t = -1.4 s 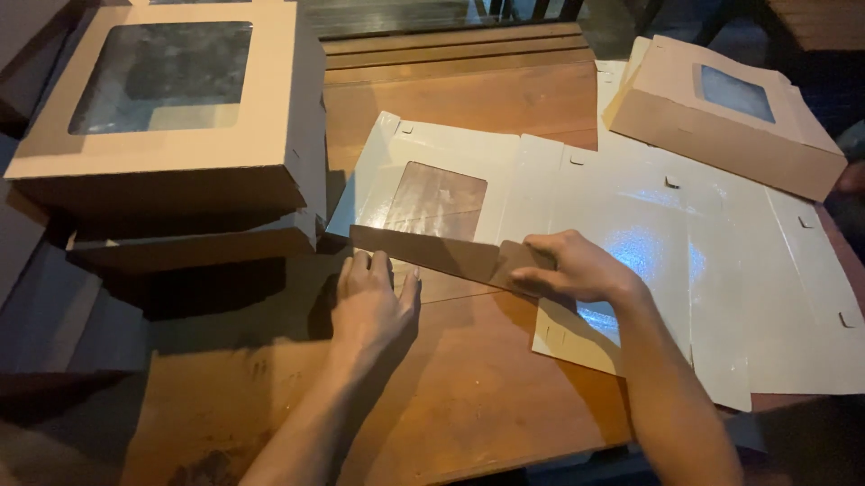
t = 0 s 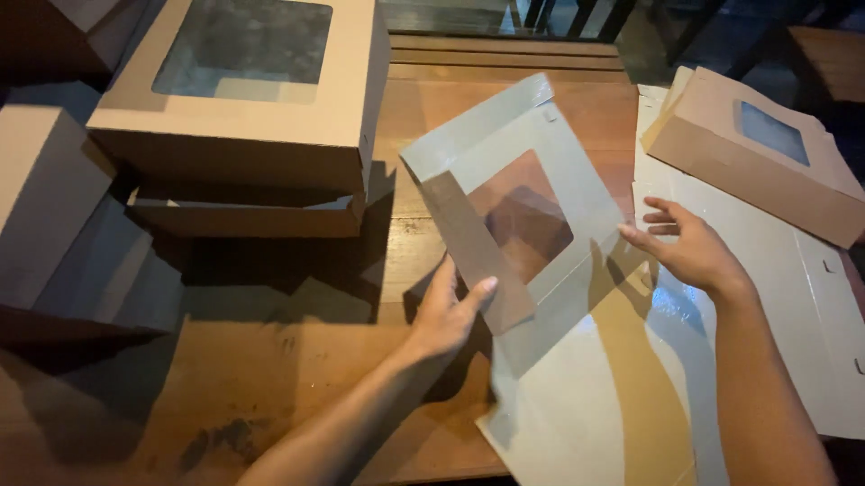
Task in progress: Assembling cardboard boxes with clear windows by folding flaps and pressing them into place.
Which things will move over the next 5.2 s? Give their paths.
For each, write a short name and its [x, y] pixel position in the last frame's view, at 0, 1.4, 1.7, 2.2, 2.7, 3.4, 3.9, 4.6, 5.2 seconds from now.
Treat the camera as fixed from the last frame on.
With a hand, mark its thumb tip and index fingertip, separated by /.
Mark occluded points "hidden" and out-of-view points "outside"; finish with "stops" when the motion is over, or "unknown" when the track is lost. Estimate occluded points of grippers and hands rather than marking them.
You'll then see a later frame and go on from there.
unfolded cardboard box blank with clear window: [578, 317] [596, 222] [542, 214] [527, 227] [527, 225] [490, 228] [488, 227] [489, 238] [488, 236]
left hand: [491, 280]/[485, 253] [468, 269]/[458, 252] [438, 246]/[426, 226] [429, 245]/[416, 224] [421, 231]/[418, 218] [459, 266]/[442, 231] [462, 266]/[439, 229] [448, 263]/[447, 242] [448, 255]/[436, 229]
right hand: [622, 229]/[642, 203] [677, 161]/[693, 156] [624, 172]/[645, 160] [609, 215]/[653, 208] [606, 234]/[629, 225] [572, 236]/[594, 250] [560, 248]/[595, 236] [558, 245]/[599, 224] [569, 218]/[586, 216]

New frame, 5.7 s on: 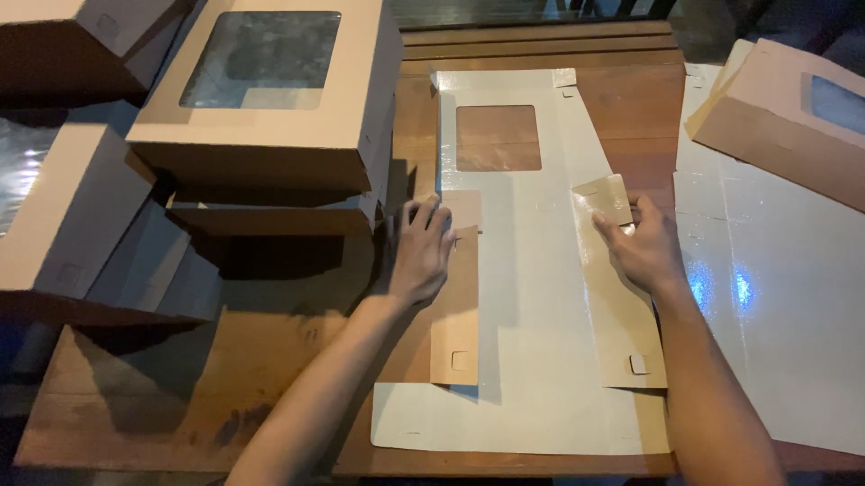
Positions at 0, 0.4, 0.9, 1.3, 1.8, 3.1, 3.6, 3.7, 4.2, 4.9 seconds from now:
unfolded cardboard box blank with clear window: [508, 232] [510, 232] [515, 225] [506, 194] [513, 184] [527, 153] [529, 153] [529, 156] [522, 163] [514, 175]
left hand: [457, 233]/[453, 220] [453, 236]/[447, 218] [480, 277]/[444, 231] [472, 242]/[438, 201] [478, 274]/[441, 225] [448, 245]/[455, 264] [442, 257]/[452, 247] [437, 241]/[451, 234] [418, 222]/[452, 236] [457, 241]/[470, 273]
right hand: [597, 217]/[614, 210] [598, 214]/[608, 210] [608, 208]/[612, 208] [591, 227]/[600, 199] [606, 213]/[612, 199] [634, 200]/[632, 185] [644, 199]/[639, 181] [645, 202]/[638, 185] [630, 214]/[620, 205] [615, 235]/[610, 211]

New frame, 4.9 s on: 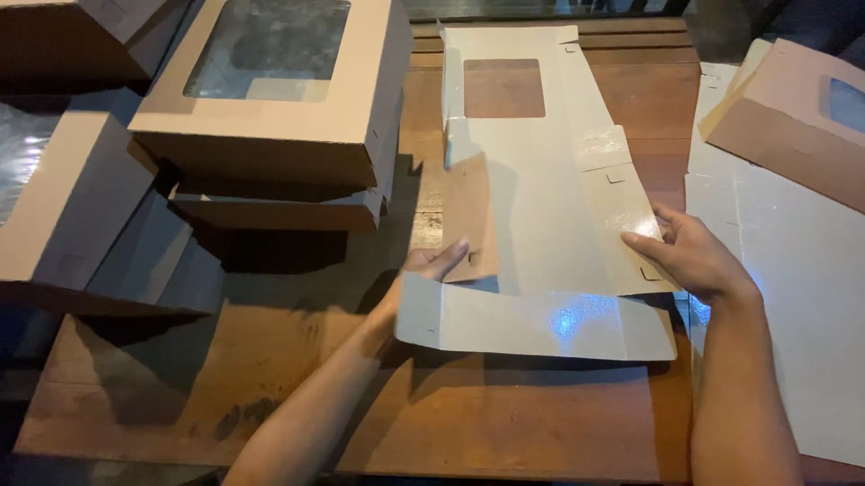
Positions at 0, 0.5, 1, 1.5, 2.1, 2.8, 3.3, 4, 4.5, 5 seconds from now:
unfolded cardboard box blank with clear window: [522, 173] [511, 185] [508, 196] [508, 210] [512, 204] [538, 191] [523, 173] [521, 164] [544, 157] [550, 148]
left hand: [462, 239]/[475, 272] [446, 232]/[449, 233] [440, 209]/[440, 235] [444, 208]/[454, 225] [439, 201]/[459, 217] [462, 232]/[434, 271] [458, 229]/[429, 263] [471, 261]/[464, 282] [449, 242]/[474, 237] [460, 236]/[472, 270]
right hand: [624, 236]/[619, 211] [622, 251]/[611, 225] [611, 233]/[609, 229] [603, 241]/[601, 233] [614, 221]/[602, 228] [641, 205]/[630, 210] [621, 221]/[616, 217] [616, 230]/[612, 218] [626, 214]/[633, 197] [627, 212]/[637, 195]

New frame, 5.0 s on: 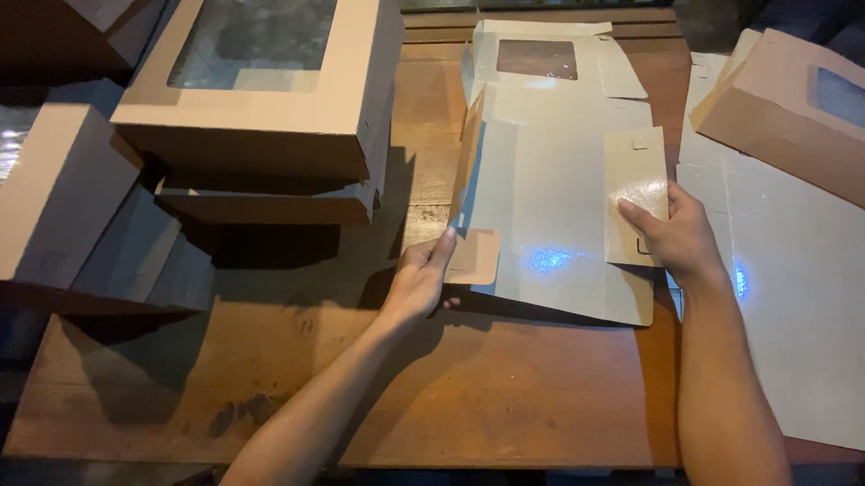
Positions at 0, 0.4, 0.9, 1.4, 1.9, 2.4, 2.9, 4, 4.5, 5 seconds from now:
left hand: [454, 230]/[467, 264] [455, 249]/[455, 263] [467, 256]/[446, 288] [475, 261]/[444, 286] [479, 261]/[453, 304] [474, 259]/[469, 280] [464, 247]/[444, 286] [485, 276]/[433, 218] [422, 239]/[433, 212] [420, 246]/[422, 215]
right hand: [621, 203]/[630, 187] [613, 209]/[620, 194] [616, 213]/[621, 194] [625, 204]/[632, 190] [624, 203]/[629, 192] [630, 201]/[636, 194] [633, 199]/[643, 188] [627, 203]/[637, 193] [642, 198]/[673, 173] [636, 215]/[670, 182]

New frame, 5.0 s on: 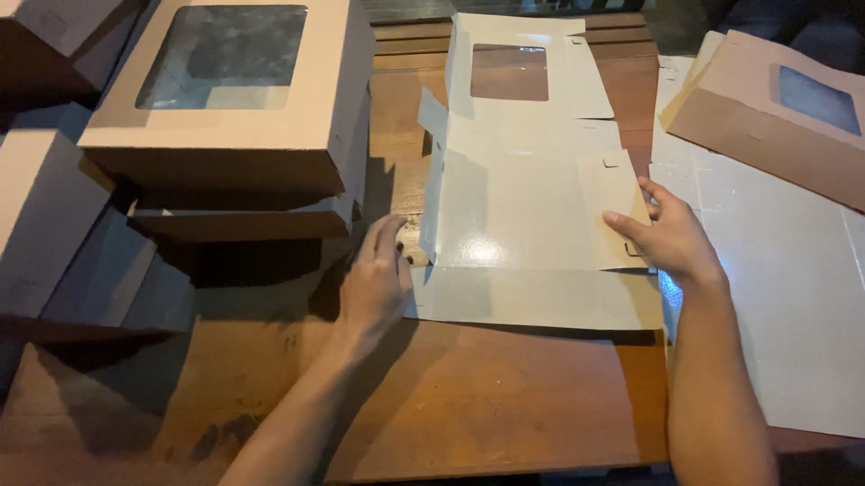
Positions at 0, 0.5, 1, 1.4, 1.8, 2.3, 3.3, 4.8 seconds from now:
unfolded cardboard box blank with clear window: [514, 155] [519, 163] [505, 170] [490, 189] [487, 188] [481, 190] stops
left hand: [400, 254]/[401, 223] [468, 285]/[435, 242] [467, 292]/[427, 268] [513, 313]/[483, 273] [548, 308]/[525, 258] [546, 308]/[525, 259] [557, 324]/[525, 246] [553, 316]/[521, 242]
right hand: [609, 215]/[641, 181] [600, 238]/[646, 170] [539, 256]/[542, 239] [545, 284]/[555, 216] [541, 246]/[552, 213] [534, 234]/[556, 198] [530, 238]/[553, 203] [533, 286]/[559, 240]

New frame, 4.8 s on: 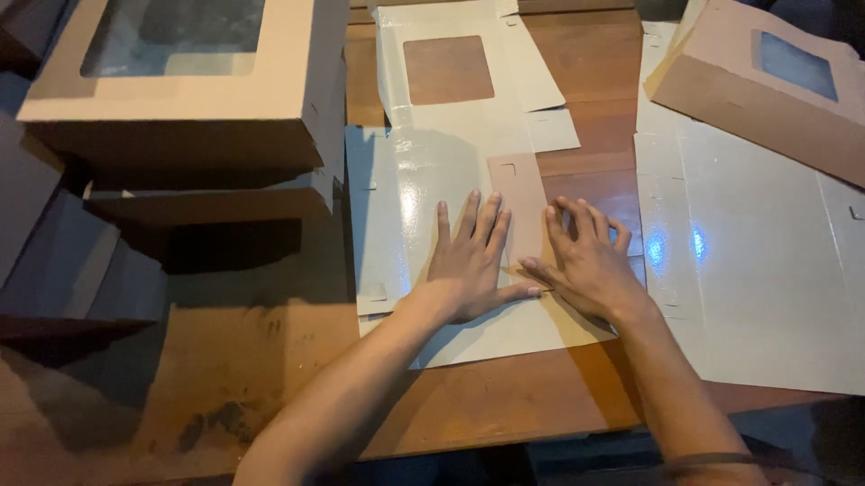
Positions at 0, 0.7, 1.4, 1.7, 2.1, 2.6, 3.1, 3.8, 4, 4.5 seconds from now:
left hand: [542, 289]/[508, 215] [541, 291]/[509, 216] [540, 289]/[509, 215] [539, 287]/[509, 214] [542, 288]/[510, 215] [542, 288]/[514, 217] [539, 289]/[518, 218] [535, 282]/[521, 228] stops
right hand: [521, 260]/[545, 213] [529, 286]/[550, 239] [530, 311]/[555, 253] [529, 318]/[557, 258] [535, 320]/[559, 273] [538, 328]/[560, 279] [576, 319]/[626, 286] [540, 353]/[538, 329] [538, 361]/[539, 326] [531, 351]/[568, 292]

